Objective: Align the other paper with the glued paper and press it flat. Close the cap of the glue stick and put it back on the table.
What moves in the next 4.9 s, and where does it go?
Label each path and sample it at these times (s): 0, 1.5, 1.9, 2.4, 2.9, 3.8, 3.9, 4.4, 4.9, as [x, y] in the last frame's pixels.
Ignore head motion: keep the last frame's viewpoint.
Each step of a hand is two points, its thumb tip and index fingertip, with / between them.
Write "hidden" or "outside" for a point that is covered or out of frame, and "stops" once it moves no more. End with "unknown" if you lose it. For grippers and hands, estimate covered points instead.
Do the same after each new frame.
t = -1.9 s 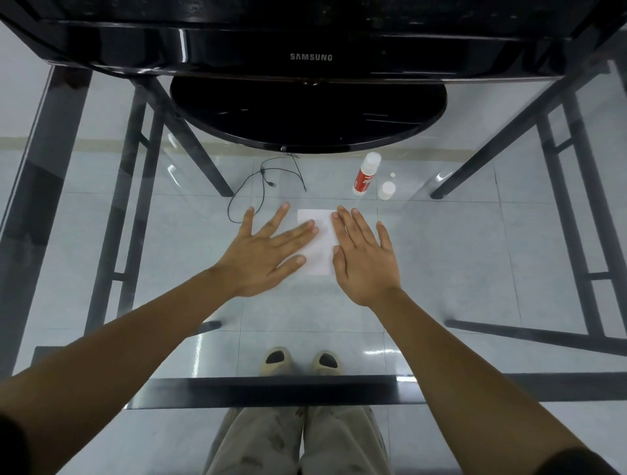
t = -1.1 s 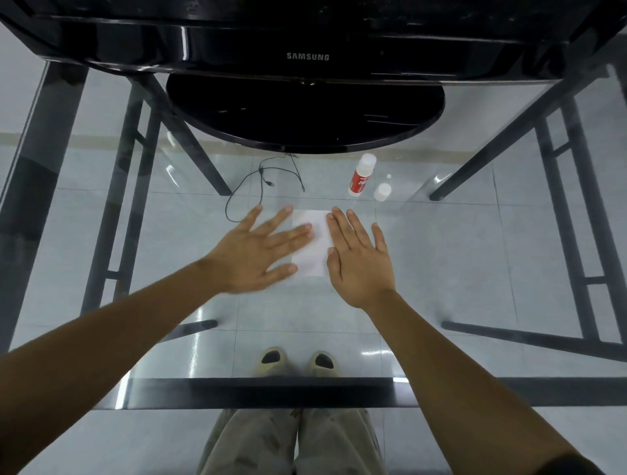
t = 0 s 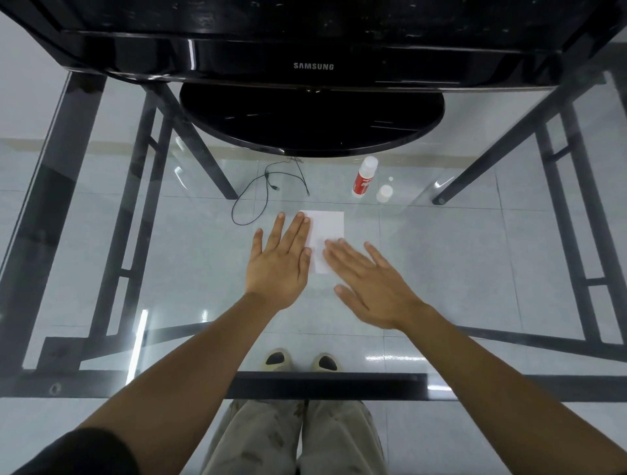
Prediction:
left hand: [305, 248]/[301, 215] [306, 248]/[302, 216] [306, 247]/[301, 216] [305, 247]/[301, 216] [305, 248]/[300, 216] [306, 246]/[300, 217] [306, 245]/[299, 217] [318, 219]/[310, 193] [371, 189]/[356, 171]
right hand: [335, 284]/[327, 247] [333, 246]/[329, 214] [336, 247]/[332, 215] [342, 249]/[343, 216] [326, 250]/[332, 216] [327, 250]/[342, 217] [327, 248]/[342, 217] [362, 249]/[378, 220] [384, 254]/[408, 228]

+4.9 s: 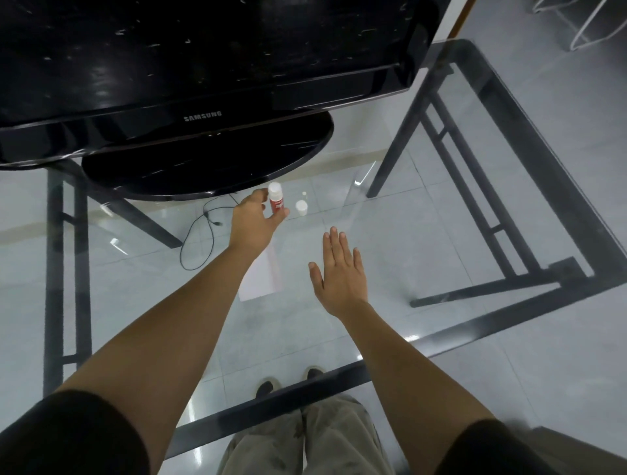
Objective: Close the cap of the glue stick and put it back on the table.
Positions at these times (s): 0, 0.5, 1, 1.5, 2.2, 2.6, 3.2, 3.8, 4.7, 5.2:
red and white glue stick: [276, 200] [277, 197] [248, 210] [230, 245] [227, 226] [230, 226] [230, 216] [226, 215] [237, 216] [223, 217]
left hand: [287, 208]/[270, 196] [284, 202]/[274, 199] [257, 229]/[250, 216] [234, 258]/[234, 242] [205, 247]/[219, 251] [193, 229]/[222, 237] [193, 215]/[228, 233] [192, 213]/[221, 235] [243, 243]/[222, 204] [229, 241]/[209, 213]
right hand: [315, 261]/[330, 232] [314, 261]/[329, 232] [303, 214]/[304, 203] [230, 218]/[233, 232] [239, 195]/[235, 211] [239, 199]/[230, 210] [245, 189]/[233, 193] [242, 187]/[230, 190] [249, 188]/[245, 197] [299, 219]/[294, 196]

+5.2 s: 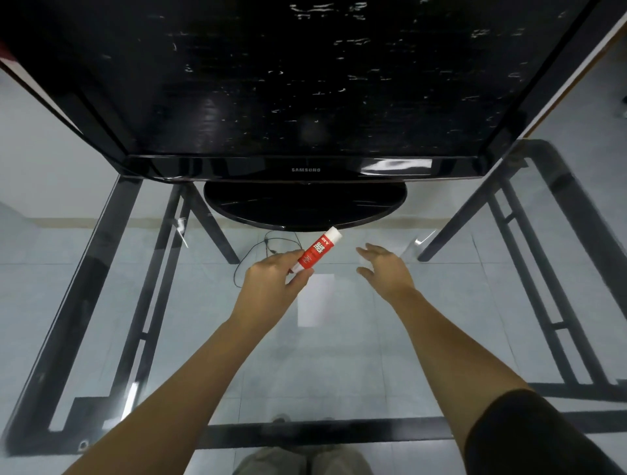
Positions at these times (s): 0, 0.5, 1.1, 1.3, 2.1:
red and white glue stick: [315, 253] [320, 262] [327, 275] [325, 277] [354, 261]
white glue stick cap: hidden [353, 237] [352, 258] [347, 261] [365, 250]
left hand: [312, 273]/[302, 247] [317, 280]/[311, 255] [322, 294]/[317, 270] [319, 297]/[312, 271] [295, 281]/[284, 258]
right hand: [363, 267]/[361, 246] [358, 243]/[357, 225] [355, 263]/[351, 243] [350, 267]/[346, 247] [354, 263]/[352, 262]

